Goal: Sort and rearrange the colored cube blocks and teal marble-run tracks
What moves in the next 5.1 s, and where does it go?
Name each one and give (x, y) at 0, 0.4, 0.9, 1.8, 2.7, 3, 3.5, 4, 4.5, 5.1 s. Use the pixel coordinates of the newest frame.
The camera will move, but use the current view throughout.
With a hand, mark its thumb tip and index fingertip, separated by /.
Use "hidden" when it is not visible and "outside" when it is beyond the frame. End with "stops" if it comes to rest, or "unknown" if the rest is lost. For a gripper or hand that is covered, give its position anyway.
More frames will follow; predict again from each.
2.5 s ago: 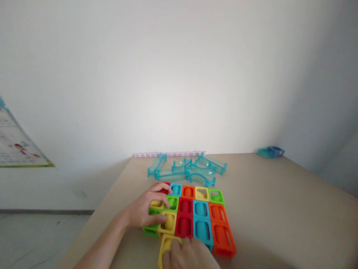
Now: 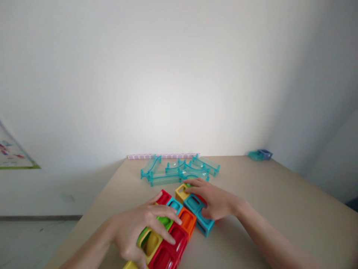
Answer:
large cluster of colored cube blocks: (161, 234) (167, 233) (165, 233) (148, 218) (149, 218) (154, 220) (198, 221) (194, 220) stops
small cluster of blue, orange, yellow and green blocks: (198, 204) (195, 199) (194, 197) (191, 215) (190, 214) (193, 214) (235, 225) (226, 206) stops
red cube block: (163, 198) (168, 199) (173, 199) (168, 194) (168, 195) (171, 194) (194, 193) (214, 192) (214, 192) hidden
teal marble-run track: (152, 167) (152, 167) (152, 167) (152, 167) (155, 169) (155, 169) (154, 168) (153, 166) (144, 164) (153, 169)
curved teal marble-run track: (176, 167) (176, 167) (176, 167) (176, 167) (176, 167) (176, 167) (176, 167) (171, 166) (168, 169) (171, 170)
left hand: outside/(178, 246) outside/(185, 212) (165, 266)/(186, 205) (149, 190)/(151, 191) (150, 179)/(152, 174) (149, 178)/(150, 175) (156, 177)/(151, 171) (150, 170)/(150, 171) (138, 167)/(142, 176) (150, 172)/(148, 171)
right hand: (206, 213)/(184, 193) (205, 205)/(190, 193) (200, 203)/(191, 196) (191, 188)/(194, 193) (190, 184)/(185, 170) (175, 237)/(160, 210) (185, 186)/(181, 184) (153, 175)/(154, 173) (156, 174)/(158, 174) (176, 180)/(166, 160)

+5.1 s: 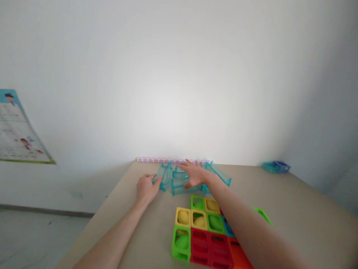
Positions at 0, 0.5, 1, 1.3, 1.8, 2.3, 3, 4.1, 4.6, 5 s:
teal marble-run track: (163, 174) (165, 171) (164, 171) (164, 171) (164, 171) (165, 171) (165, 173) (159, 170) (156, 170) (161, 170)
straight teal marble-run track: (186, 189) (175, 185) (175, 185) (175, 184) (174, 185) (173, 184) (171, 181) (166, 184) stops
curved teal marble-run track: (181, 176) (179, 177) (178, 177) (178, 178) (178, 178) (178, 177) (178, 176) (164, 170) (164, 173) (166, 173)
left hand: (160, 177)/(157, 175) (171, 187)/(170, 174) (171, 188)/(170, 174) (171, 188)/(170, 175) (170, 188)/(170, 174) (170, 188)/(170, 174) (170, 187)/(170, 174) (153, 167)/(162, 168) (156, 169)/(158, 167) (166, 175)/(165, 168)
right hand: (187, 187)/(176, 165) (184, 186)/(174, 170) (183, 185)/(173, 171) (183, 185)/(173, 170) (183, 184)/(174, 171) (183, 184)/(174, 171) (184, 180)/(178, 175) (167, 177)/(162, 177) (172, 179)/(165, 172) unknown

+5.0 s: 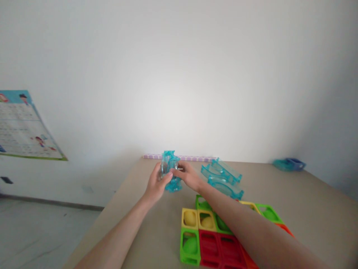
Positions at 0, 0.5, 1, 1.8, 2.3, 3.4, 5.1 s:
teal marble-run track: (167, 167) (169, 169) (152, 165) (165, 173) (166, 174) hidden (166, 174)
curved teal marble-run track: (172, 170) (175, 170) (188, 164) (186, 177) stops
curved teal marble-run track: (216, 175) (216, 175) (216, 175) (216, 175) (212, 174) (173, 164) (200, 177)
left hand: (171, 172)/(171, 165) (171, 172)/(172, 169) (155, 162)/(155, 162) (168, 172)/(164, 165) (163, 168)/(160, 165) (170, 176)/(173, 166) (161, 171)/(165, 169)

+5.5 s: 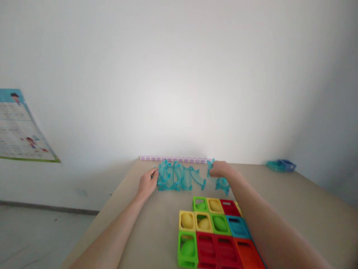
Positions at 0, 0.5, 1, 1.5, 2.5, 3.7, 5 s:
large cluster of colored cube blocks: (212, 236) (212, 236) (212, 236) (212, 236) (212, 236) (173, 237) (170, 235)
small cluster of blue, orange, yellow and green blocks: (261, 223) (261, 223) (261, 223) (261, 223) (261, 223) (227, 239) (221, 241)
red cube block: (230, 208) (230, 208) (230, 208) (230, 208) (230, 208) (194, 209) (187, 207)
curved teal marble-run track: (222, 183) (176, 184) (174, 186) (148, 172) (156, 173) stops
straight teal marble-run track: (215, 172) (175, 158) (170, 159) (199, 163) (205, 174) stops
left hand: (157, 172)/(160, 170) (164, 173)/(165, 164) (171, 177)/(170, 173) (144, 165)/(146, 169) (172, 197)/(177, 190) (170, 199)/(166, 203) (177, 218)/(186, 199)
right hand: (213, 174)/(212, 170) (178, 172)/(179, 168) (172, 176)/(175, 172) (196, 166)/(202, 154) (229, 198)/(223, 189) (211, 203)/(214, 210) (192, 210)/(191, 208)

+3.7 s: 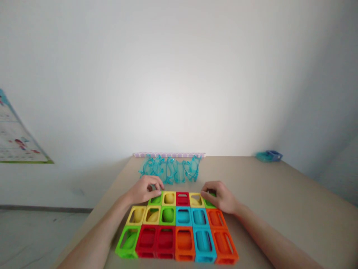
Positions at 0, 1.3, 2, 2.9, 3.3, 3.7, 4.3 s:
red cube block: (182, 199) (178, 198) (178, 195) (178, 194) (178, 194) (179, 194) (177, 190)
left hand: (162, 192)/(158, 195) (167, 208)/(176, 191) (167, 206)/(175, 183) (172, 200)/(173, 193) (174, 201)/(174, 194) (174, 201)/(174, 195) (170, 195)/(169, 190)
right hand: (200, 193)/(204, 200) (182, 201)/(182, 199) (178, 191)/(182, 193) (189, 202)/(179, 184) (191, 204)/(182, 184) stops

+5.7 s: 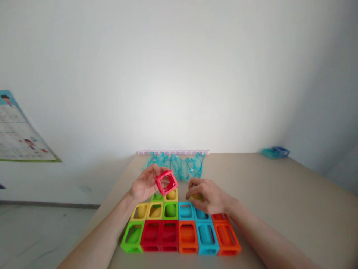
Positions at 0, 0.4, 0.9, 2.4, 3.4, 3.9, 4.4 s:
red cube block: (167, 182) (165, 185) (136, 196) (138, 200) (132, 208) (128, 207) (128, 216)
left hand: (156, 181)/(158, 177) (156, 181)/(158, 177) (136, 184)/(139, 184) (142, 187)/(143, 189) (136, 192)/(139, 197) (132, 192)/(135, 197) (133, 199)/(135, 203)
right hand: (196, 203)/(187, 201) (193, 201)/(187, 203) (157, 241)/(165, 233) (153, 245)/(153, 244) (153, 247)/(153, 244) (148, 245)/(153, 240) (148, 243)/(153, 240)

